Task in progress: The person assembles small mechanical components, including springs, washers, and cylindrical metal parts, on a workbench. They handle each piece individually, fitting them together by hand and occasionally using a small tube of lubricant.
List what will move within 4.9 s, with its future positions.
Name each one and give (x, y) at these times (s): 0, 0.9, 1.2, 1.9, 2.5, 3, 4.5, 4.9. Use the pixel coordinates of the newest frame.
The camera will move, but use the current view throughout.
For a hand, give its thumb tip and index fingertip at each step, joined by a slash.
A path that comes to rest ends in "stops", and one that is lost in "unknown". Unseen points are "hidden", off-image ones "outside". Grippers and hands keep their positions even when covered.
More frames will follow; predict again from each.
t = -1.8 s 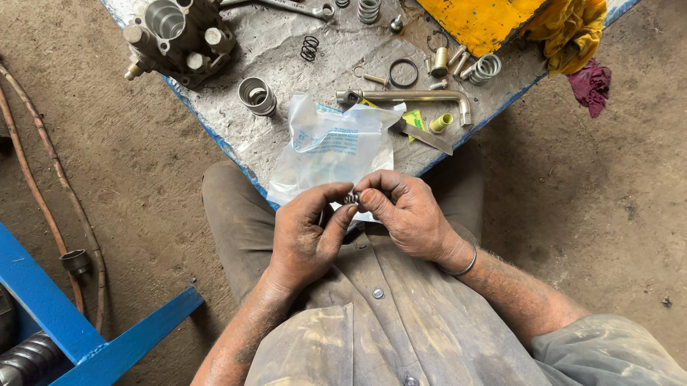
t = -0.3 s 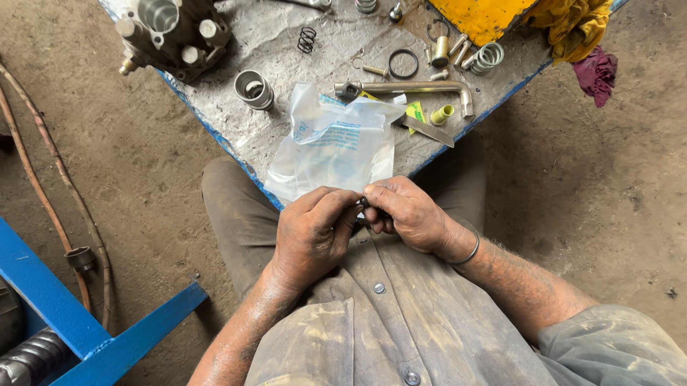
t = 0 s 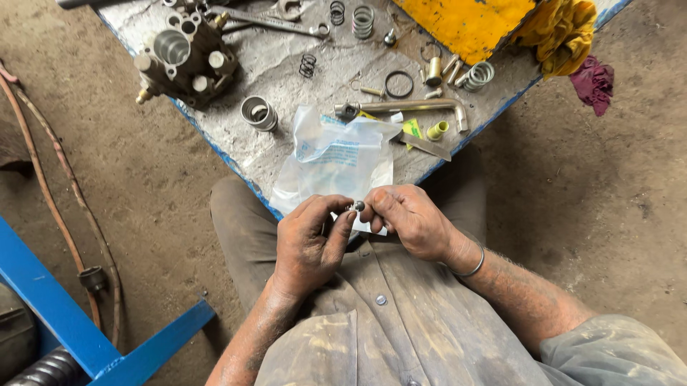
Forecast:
small dark valve cap: (360, 205) (373, 210) hidden hidden outside hidden hidden hidden
left hand: (352, 214)/(349, 204) (366, 215)/(366, 201) (378, 182)/(373, 160) outside outside outside outside outside
right hand: (373, 197)/(366, 220) (379, 211)/(376, 213) (484, 104)/(470, 102) outside outside outside outside outside

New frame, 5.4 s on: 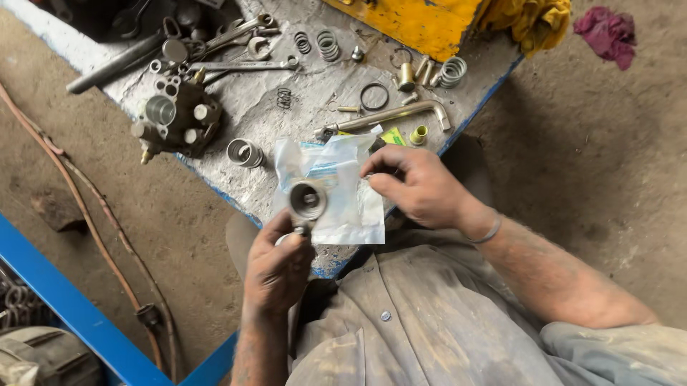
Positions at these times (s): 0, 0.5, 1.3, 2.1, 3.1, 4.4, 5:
small flanged metal housing: (308, 200) (277, 207) (288, 208) (299, 213) (308, 242) (303, 240) (302, 233)
round metal washer: hidden (264, 249) (272, 249) (282, 253) (299, 264) stops
left hand: (296, 239)/(308, 210) (277, 241)/(281, 210) (286, 244)/(291, 210) (299, 248)/(304, 213) (320, 259)/(318, 229) (315, 261)/(315, 231) (313, 250)/(314, 237)
right hand: (372, 183)/(367, 178) (354, 202)/(352, 192) (365, 208)/(361, 186) (346, 245)/(337, 219) (331, 250)/(336, 247) (335, 245)/(337, 243) (326, 261)/(320, 244)

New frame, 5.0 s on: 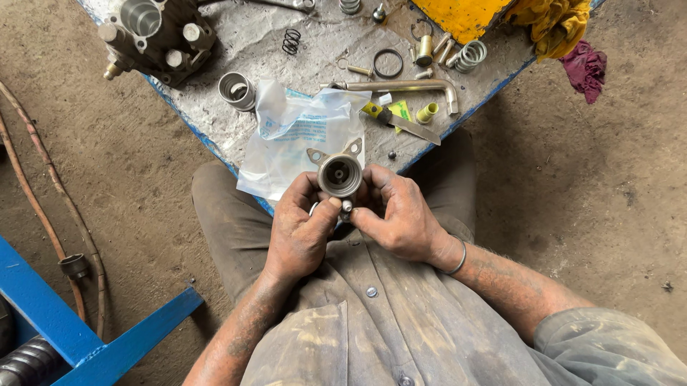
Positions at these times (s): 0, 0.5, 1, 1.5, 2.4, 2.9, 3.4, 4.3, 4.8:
small flanged metal housing: (339, 176) (338, 196) (339, 205) (335, 202) (326, 201) (326, 202) (324, 226) (332, 208) (365, 183)
small dark valve cap: (392, 154) (392, 154) (386, 178) (379, 206) (366, 217) (362, 219) (359, 251) (362, 235) (387, 201)
round metal washer: (315, 208) (312, 219) (319, 224) (326, 224) (325, 222) hidden hidden hidden hidden
left hand: (337, 199)/(336, 187) (332, 228)/(349, 186) (351, 236)/(349, 196) (359, 232)/(350, 187) (357, 223)/(348, 175) (356, 220)/(348, 179) (349, 247)/(351, 205) (347, 239)/(350, 193) (353, 201)/(360, 161)
right hand: (354, 212)/(348, 194) (361, 233)/(357, 220) (396, 162)/(385, 147) (382, 208)/(370, 197) (370, 225)/(365, 214) (370, 226)/(364, 214) (370, 242)/(371, 233) (367, 233)/(368, 224) (367, 213)/(371, 183)

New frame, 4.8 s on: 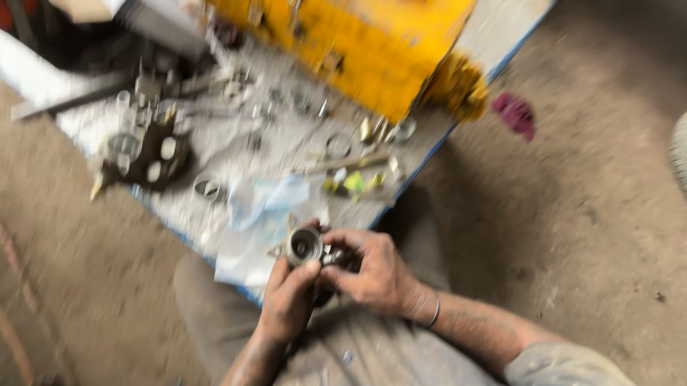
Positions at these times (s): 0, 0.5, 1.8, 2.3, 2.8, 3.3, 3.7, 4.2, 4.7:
small flanged metal housing: (304, 246) outside (403, 8) stops
clear plastic bag with blue print: (268, 223) (268, 223) (298, 233) (300, 243) (290, 244) hidden hidden hidden hidden
small dark valve cap: (335, 256) (462, 22) (432, 17) stops
round metal washer: hidden (311, 263) hidden hidden (207, 277) (223, 282) (268, 251) (296, 249) (299, 242)
left hand: (311, 263)/(315, 227) (337, 267)/(330, 235) (251, 271)/(264, 257) (233, 252)/(251, 256) (168, 265)/(208, 244) (157, 281)/(223, 240) (209, 238)/(273, 204) (291, 256)/(301, 253) (301, 243)/(297, 235)
right hand: (322, 270)/(322, 244) (443, 33)/(453, 45) (346, 232)/(337, 200) (352, 252)/(339, 216) (321, 234)/(304, 214) unknown

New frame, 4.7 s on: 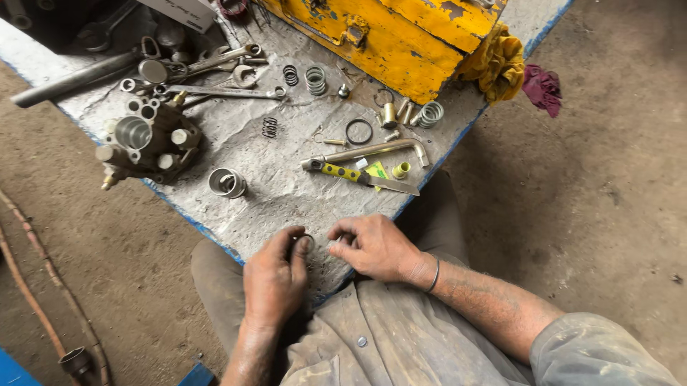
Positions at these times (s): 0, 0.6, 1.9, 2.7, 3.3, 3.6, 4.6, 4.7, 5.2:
yellow plastic bushing: (401, 169) (395, 175) (327, 234) (335, 231) (344, 237) stops
black coil spring: (269, 128) (269, 128) (324, 235) (329, 194) (332, 168) (345, 178) (296, 138) stops
black coil spring: (291, 75) (291, 75) (291, 75) (291, 75) (291, 75) (280, 79) (284, 145) stops
left hand: (306, 241)/(302, 231) (304, 239)/(297, 225) (331, 246)/(322, 229) (323, 254)/(314, 221) (293, 125)/(280, 97) (289, 86)/(278, 69) (280, 153)/(273, 145) stops
right hand: (334, 250)/(335, 239) (390, 185)/(391, 172) (328, 242)/(325, 221) (330, 243)/(324, 223) (331, 180)/(334, 155) (340, 189)/(341, 164) (303, 141)/(292, 132) (303, 139)/(293, 133) (302, 139)/(299, 128)

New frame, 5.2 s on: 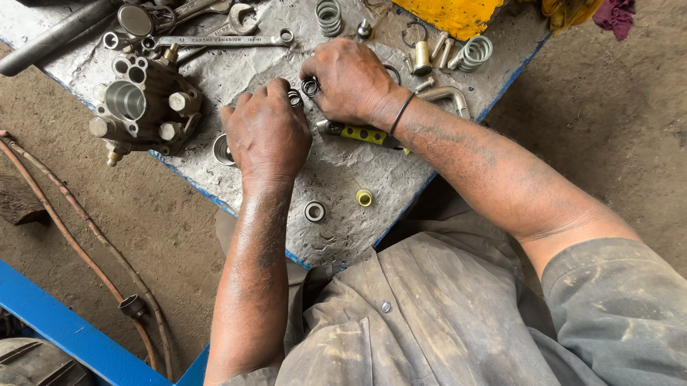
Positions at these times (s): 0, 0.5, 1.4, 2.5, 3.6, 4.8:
left hand: (291, 109)/(283, 99) (296, 106)/(280, 87) (247, 93)/(240, 69) (217, 214)/(214, 207) (300, 119)/(271, 102) (294, 111)/(275, 95)
right hand: (316, 91)/(312, 78) (319, 96)/(305, 70) (301, 85)/(301, 81) (316, 102)/(307, 81) (309, 106)/(302, 88) (309, 102)/(298, 84)

